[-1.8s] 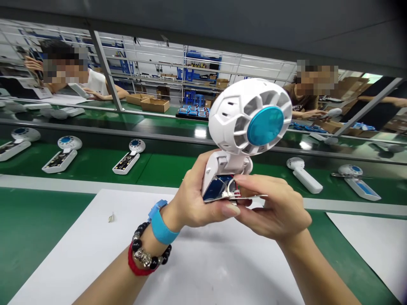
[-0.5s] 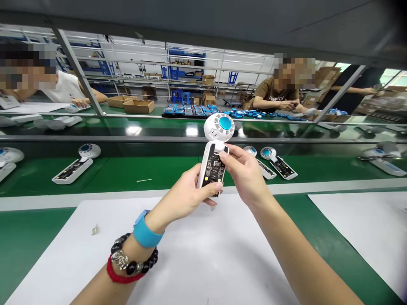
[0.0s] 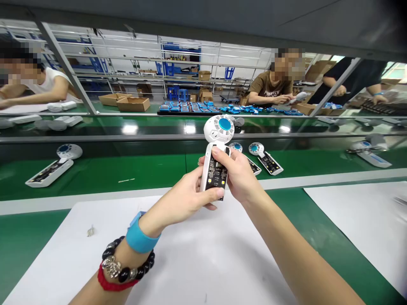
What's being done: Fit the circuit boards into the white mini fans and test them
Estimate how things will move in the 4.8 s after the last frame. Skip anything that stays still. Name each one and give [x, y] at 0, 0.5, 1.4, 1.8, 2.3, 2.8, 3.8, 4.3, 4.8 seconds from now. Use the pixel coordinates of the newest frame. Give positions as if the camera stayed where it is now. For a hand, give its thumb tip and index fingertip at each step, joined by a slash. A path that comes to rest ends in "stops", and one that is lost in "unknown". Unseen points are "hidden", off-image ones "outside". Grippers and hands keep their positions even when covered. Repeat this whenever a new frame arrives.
white mini fan with circuit board: [217, 155] [217, 153] [213, 154] [214, 154] [210, 153] [212, 157] [211, 160] [206, 159] [196, 159]
left hand: [231, 190]/[223, 176] [230, 189]/[219, 180] [227, 188]/[217, 178] [225, 190]/[216, 178] [225, 184]/[216, 173] [208, 178]/[204, 186] [209, 192]/[209, 198] [208, 192]/[207, 200] [208, 194]/[207, 203]
right hand: [211, 147]/[209, 155] [208, 148]/[208, 154] [210, 146]/[209, 159] [211, 146]/[207, 156] [224, 135]/[204, 150] [215, 152]/[215, 149] [205, 176]/[211, 160] [211, 173]/[207, 162] [202, 173]/[197, 168]

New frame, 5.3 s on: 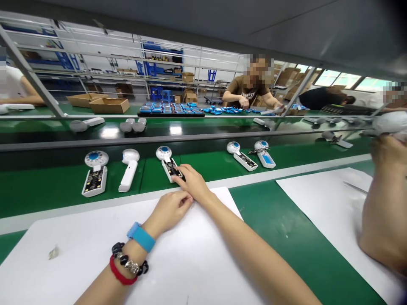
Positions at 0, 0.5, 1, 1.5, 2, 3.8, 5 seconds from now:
white mini fan with circuit board: [170, 164] outside stops
white mini fan with circuit board: [264, 155] [264, 155] [246, 156] [164, 159] [156, 165] [169, 177] [165, 175]
left hand: [191, 198]/[188, 208] [187, 192]/[191, 196] [196, 202]/[207, 192] [177, 177]/[176, 169] [171, 176]/[170, 170] [159, 190]/[173, 181] [156, 188]/[169, 179]
right hand: [173, 177]/[175, 169] [245, 161]/[252, 156] [251, 163]/[253, 159] [194, 161]/[190, 162] [179, 167]/[175, 174] [172, 194]/[162, 186] [169, 190]/[161, 185]

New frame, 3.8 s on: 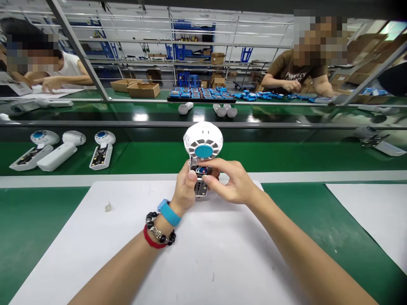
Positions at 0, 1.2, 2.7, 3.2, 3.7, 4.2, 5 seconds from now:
white mini fan with circuit board: [202, 159] [200, 157] [223, 159] [228, 161] [227, 159] [195, 169] [194, 170]
left hand: [194, 170]/[205, 165] [190, 168]/[200, 162] [223, 176]/[217, 171] [225, 182]/[217, 174] [226, 179]/[218, 174] [201, 159]/[198, 162] [201, 159]/[197, 163]
right hand: [205, 177]/[196, 168] [201, 172]/[194, 167] [215, 154]/[213, 151] [212, 154]/[213, 156] [212, 152]/[212, 155] [200, 167]/[194, 158] [200, 168]/[193, 161]

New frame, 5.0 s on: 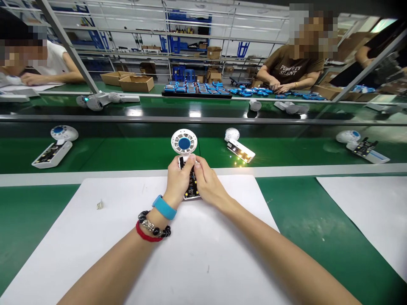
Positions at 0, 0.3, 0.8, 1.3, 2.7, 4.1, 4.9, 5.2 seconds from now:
white mini fan with circuit board: [188, 164] [190, 165] [184, 162] [176, 160] [209, 144] [155, 141] stops
white mini fan with circuit board: [361, 147] [361, 147] [361, 147] [361, 147] [361, 147] [276, 145] [172, 139] [190, 145]
left hand: [195, 154]/[192, 159] [198, 155]/[193, 160] [189, 149]/[187, 154] [169, 138]/[182, 149] [196, 153]/[192, 150] [205, 174]/[207, 177] [173, 147]/[187, 149] [179, 149]/[194, 165]
right hand: [195, 163]/[188, 157] [198, 162]/[189, 160] [187, 167]/[188, 155] [182, 185]/[184, 154] [207, 156]/[204, 155] [269, 151]/[278, 145] [199, 162]/[191, 145] [203, 147]/[202, 151]

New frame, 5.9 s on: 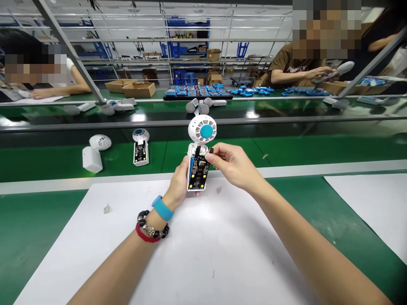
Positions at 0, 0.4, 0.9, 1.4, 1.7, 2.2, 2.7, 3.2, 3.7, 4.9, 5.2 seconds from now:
white mini fan with circuit board: [200, 154] [195, 154] [196, 156] [198, 158] [204, 159] [200, 154] [201, 156] [206, 157] [217, 155] [220, 161] [219, 159]
left hand: [190, 154]/[203, 168] [185, 155]/[198, 155] [184, 169]/[201, 161] [187, 171]/[200, 159] [189, 172]/[201, 161] [186, 171]/[198, 155] [187, 166]/[197, 162] [196, 158]/[200, 166] [217, 176]/[212, 172] [222, 181]/[212, 179] [222, 180]/[211, 179]
right hand: [205, 155]/[211, 162] [199, 161]/[205, 167] [196, 182]/[183, 166] [196, 178]/[187, 172] [197, 176]/[191, 178] [195, 177]/[192, 168] [195, 170]/[197, 162] [197, 162]/[198, 155] [213, 152]/[212, 149] [209, 152]/[210, 154] [208, 152]/[210, 154]

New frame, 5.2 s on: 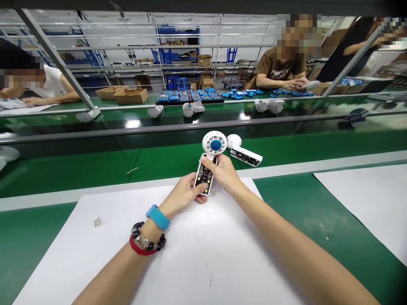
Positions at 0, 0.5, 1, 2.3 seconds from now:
white mini fan with circuit board: [209, 164] [184, 174] [186, 174] [177, 174]
left hand: [215, 184]/[205, 183] [192, 163]/[190, 164] [193, 163]/[190, 162] [167, 154]/[182, 161]
right hand: [200, 156]/[203, 158] [184, 173]/[183, 160] [192, 170]/[187, 161] [181, 198]/[177, 162]

